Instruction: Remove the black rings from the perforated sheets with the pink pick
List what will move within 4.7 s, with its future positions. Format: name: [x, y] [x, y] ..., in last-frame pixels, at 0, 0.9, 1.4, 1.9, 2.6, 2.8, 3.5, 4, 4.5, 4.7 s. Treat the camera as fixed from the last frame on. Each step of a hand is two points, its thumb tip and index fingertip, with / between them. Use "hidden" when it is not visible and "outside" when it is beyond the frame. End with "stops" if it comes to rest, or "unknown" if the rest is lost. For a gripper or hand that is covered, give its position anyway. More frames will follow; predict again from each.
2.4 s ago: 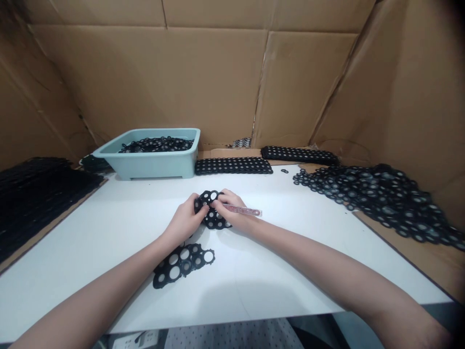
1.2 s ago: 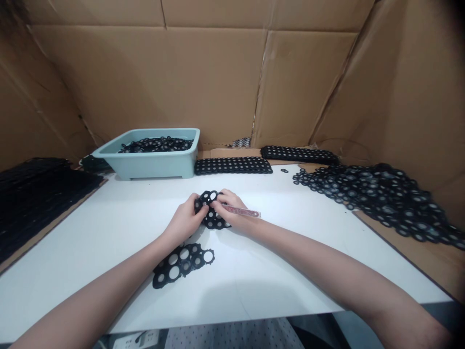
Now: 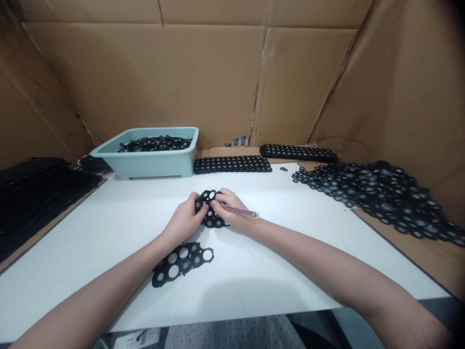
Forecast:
pink pick: [237, 209] [236, 211] [236, 211] [237, 207] [240, 201] [240, 204] [242, 196] [244, 196] [238, 210] [238, 205]
left hand: [207, 205]/[203, 206] [208, 205]/[204, 205] [208, 205]/[204, 206] [207, 202]/[206, 203] [206, 201]/[205, 202] [206, 201]/[206, 203] [202, 194]/[205, 196] [202, 194]/[205, 198] [207, 199]/[207, 200] [210, 200]/[211, 201]
right hand: [213, 202]/[221, 213] [213, 203]/[221, 213] [213, 203]/[221, 212] [214, 200]/[220, 212] [215, 197]/[220, 210] [216, 197]/[220, 209] [219, 192]/[220, 204] [220, 192]/[226, 205] [215, 197]/[217, 207] [214, 195]/[217, 204]

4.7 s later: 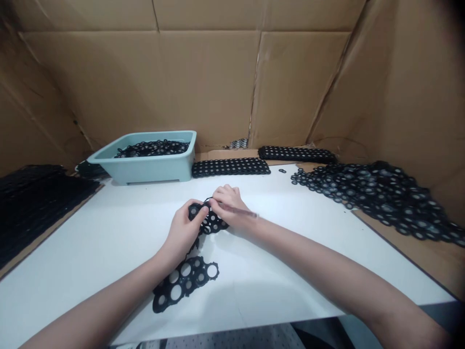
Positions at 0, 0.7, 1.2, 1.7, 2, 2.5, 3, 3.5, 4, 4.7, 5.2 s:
black perforated rubber sheet: [207, 221] [207, 219] [208, 221] [205, 219] [205, 212] stops
pink pick: [237, 210] [245, 191] [249, 189] [242, 196] stops
left hand: [208, 206]/[209, 207] [208, 207]/[204, 205] [210, 215]/[211, 213] [205, 207]/[207, 206] [212, 215]/[212, 205] [209, 217]/[210, 205] [210, 216]/[210, 202] [205, 217]/[208, 204] [209, 217]/[209, 204] stops
right hand: [213, 200]/[216, 210] [223, 194]/[227, 201] [225, 191]/[227, 197] [220, 200]/[226, 206] [220, 202]/[225, 209] [219, 205]/[220, 213] [222, 202]/[227, 207] [220, 201]/[224, 208] [220, 205]/[222, 211] [221, 206]/[225, 212] [221, 206]/[227, 211]

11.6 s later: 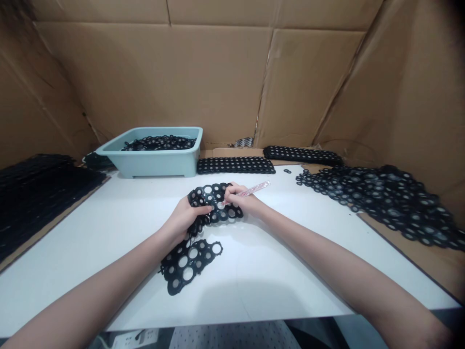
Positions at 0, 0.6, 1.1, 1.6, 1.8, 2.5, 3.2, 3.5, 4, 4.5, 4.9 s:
pink pick: [248, 191] [245, 199] [247, 192] [251, 191] [251, 192] [239, 206] [248, 198] [251, 196] [258, 193] [251, 195] [251, 193]
left hand: [213, 208]/[211, 196] [212, 207]/[209, 198] [214, 201]/[215, 198] [212, 200]/[211, 197] [212, 200]/[212, 197] [213, 204]/[215, 206] [209, 198]/[209, 196] [211, 198]/[212, 194] [217, 208]/[217, 199] [210, 201]/[208, 193] [211, 201]/[208, 192]
right hand: [226, 198]/[227, 205] [223, 200]/[226, 206] [224, 196]/[227, 203] [225, 190]/[229, 198] [226, 191]/[229, 199] [222, 195]/[221, 197] [224, 192]/[228, 200] [227, 189]/[230, 198] [232, 183]/[234, 191] [226, 190]/[229, 198] [225, 190]/[227, 199]

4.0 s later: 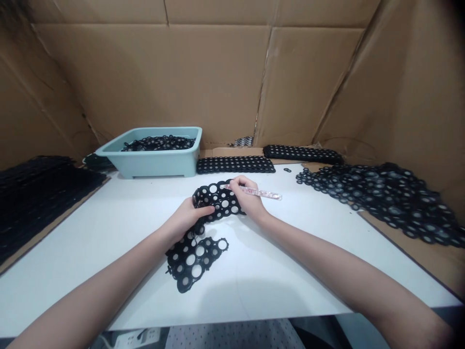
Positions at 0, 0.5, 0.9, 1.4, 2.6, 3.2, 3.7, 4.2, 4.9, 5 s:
pink pick: [257, 192] [250, 193] [251, 192] [249, 192] [254, 189] [252, 191] [251, 191] [247, 192] stops
left hand: [216, 207]/[216, 198] [209, 200]/[207, 192] [210, 200]/[208, 191] [209, 200]/[208, 191] [213, 214]/[214, 197] [209, 208]/[208, 191] [209, 206]/[209, 190] [212, 210]/[214, 197] [214, 213]/[215, 207] [215, 214]/[216, 208]
right hand: [231, 182]/[234, 190] [225, 188]/[229, 197] [225, 189]/[226, 197] [223, 190]/[226, 199] [230, 185]/[234, 193] [228, 187]/[230, 196] [227, 189]/[230, 196] [225, 192]/[229, 200] stops

